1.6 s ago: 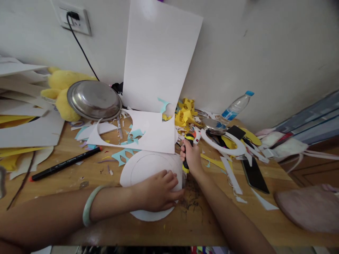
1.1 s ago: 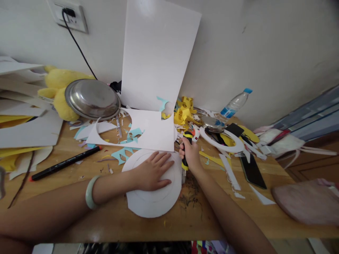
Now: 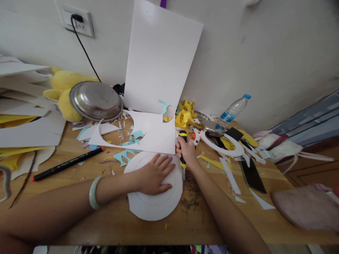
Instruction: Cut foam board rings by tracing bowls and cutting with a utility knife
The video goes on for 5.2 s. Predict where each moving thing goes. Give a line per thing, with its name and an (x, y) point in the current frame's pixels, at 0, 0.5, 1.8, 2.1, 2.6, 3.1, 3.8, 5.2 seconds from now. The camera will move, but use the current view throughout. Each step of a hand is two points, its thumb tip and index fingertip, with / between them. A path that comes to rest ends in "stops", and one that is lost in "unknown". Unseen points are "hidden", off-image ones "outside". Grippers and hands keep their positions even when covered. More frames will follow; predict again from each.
yellow and black utility knife: (183, 151) (180, 149) (186, 156) (183, 154) (180, 152) (176, 150) (171, 147) (171, 143)
round white foam board piece: (154, 185) (154, 185) (154, 193) stops
left hand: (172, 187)/(175, 166) (172, 189)/(175, 166) (173, 204)/(173, 182) (173, 203)/(175, 182) (173, 203)/(175, 180) (173, 203)/(175, 181) (174, 202)/(175, 180) (173, 207)/(176, 184)
right hand: (178, 137)/(180, 141) (173, 136)/(176, 139) (180, 141)/(182, 145) (176, 140)/(178, 143) (172, 138)/(175, 140) (168, 136)/(168, 139) (162, 135)/(164, 137) (162, 132)/(164, 135)

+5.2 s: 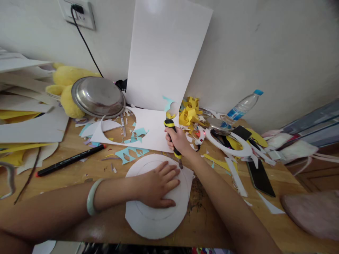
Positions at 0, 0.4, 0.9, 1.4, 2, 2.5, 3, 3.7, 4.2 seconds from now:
yellow and black utility knife: (174, 141) (178, 150) (174, 148) (171, 149) (163, 147) (160, 148) (159, 147) (154, 145) (153, 131)
round white foam board piece: (157, 194) (159, 202) (157, 203) (158, 202) (158, 202) (158, 202) (159, 202) (158, 202) (156, 202)
left hand: (175, 207)/(178, 183) (174, 223)/(182, 197) stops
right hand: (165, 130)/(167, 133) (169, 137)/(171, 142) (164, 136)/(166, 141) (161, 136)/(162, 140) (151, 138)/(155, 142) (147, 141)/(150, 145) (144, 140)/(148, 144) (138, 138)/(138, 138) (138, 126)/(142, 128)

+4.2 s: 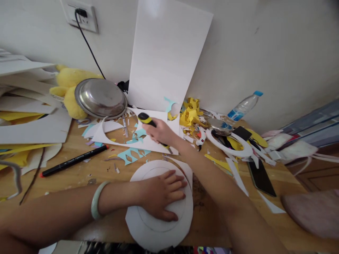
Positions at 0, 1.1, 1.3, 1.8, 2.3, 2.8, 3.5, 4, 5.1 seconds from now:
yellow and black utility knife: (156, 132) (202, 152) (204, 151) (216, 146) (177, 144) (176, 145) (173, 144) (173, 145) (171, 145)
round white foam board piece: (159, 202) (160, 202) (160, 202) (161, 190) (159, 191) (159, 196) stops
curved white foam offcut: (187, 169) (205, 166) (204, 163) (203, 156) stops
left hand: (177, 224)/(183, 198) (177, 223)/(184, 198) (177, 224)/(185, 200) (172, 212)/(187, 203) (176, 216)/(187, 185) (174, 222)/(191, 191) (174, 223)/(190, 192) (173, 220)/(191, 192) (172, 219)/(190, 192)
right hand: (142, 126)/(145, 129) (197, 156)/(201, 151) (199, 153)/(202, 149) (208, 127)/(208, 137) (167, 130)/(167, 137) (167, 128)/(167, 136) (167, 128)/(165, 136) (166, 127)/(164, 136) (161, 128)/(161, 138)

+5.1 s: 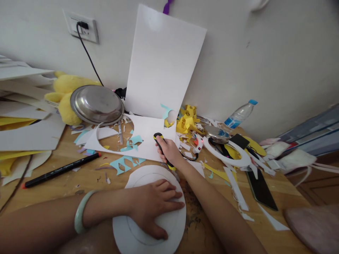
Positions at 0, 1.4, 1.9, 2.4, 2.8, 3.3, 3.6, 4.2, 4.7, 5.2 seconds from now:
yellow and black utility knife: (166, 153) (165, 151) (165, 151) (164, 150) (161, 139) (177, 171) (181, 160) (198, 156) (183, 158) (183, 158)
left hand: (164, 239)/(185, 206) (165, 241)/(186, 206) (166, 239)/(185, 206) (166, 239)/(185, 205) (167, 242)/(185, 205) (168, 243)/(183, 204) (171, 216)/(177, 185) (159, 212)/(166, 173) (164, 211)/(174, 192) (164, 210)/(175, 196)
right hand: (156, 136)/(156, 145) (155, 133)/(156, 142) (156, 132)/(156, 142) (156, 132)/(155, 142) (154, 121)/(153, 131) (176, 175)/(173, 169) (178, 164)/(178, 159) (193, 133)/(188, 136) (177, 139)/(177, 145) unknown

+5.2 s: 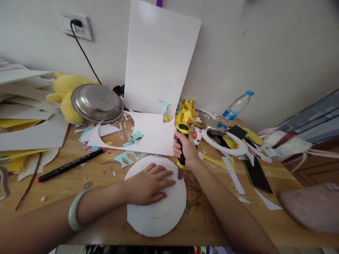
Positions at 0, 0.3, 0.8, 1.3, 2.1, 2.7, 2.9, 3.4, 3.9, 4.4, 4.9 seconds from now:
yellow and black utility knife: (182, 149) (182, 148) (181, 147) (182, 147) (181, 147) (181, 148) (180, 148) (176, 149) (174, 149) (172, 148) (169, 147)

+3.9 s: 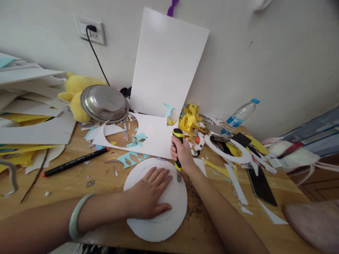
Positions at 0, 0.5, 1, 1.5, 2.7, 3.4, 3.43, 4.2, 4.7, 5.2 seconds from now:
yellow and black utility knife: (178, 153) (176, 152) (173, 150) (168, 149) (176, 160) (176, 157) (175, 157) (173, 154) (168, 149) (183, 155)
round white foam board piece: (155, 198) (156, 198) (156, 198) (156, 198) (157, 206) stops
left hand: (171, 203)/(172, 178) (171, 219)/(175, 181) (171, 220)/(175, 180) (171, 220)/(175, 181) (171, 233)/(180, 195) (172, 232)/(181, 195) (172, 232)/(181, 195) (171, 233)/(181, 197) (170, 232)/(181, 196) (170, 228)/(184, 204)
right hand: (171, 136)/(175, 143) (167, 136)/(170, 142) (164, 135)/(167, 141) (157, 136)/(162, 141) (168, 143)/(171, 149) (167, 140)/(170, 147) (167, 140)/(169, 147) (163, 139)/(167, 144) (157, 136)/(161, 140) (176, 140)/(179, 146)

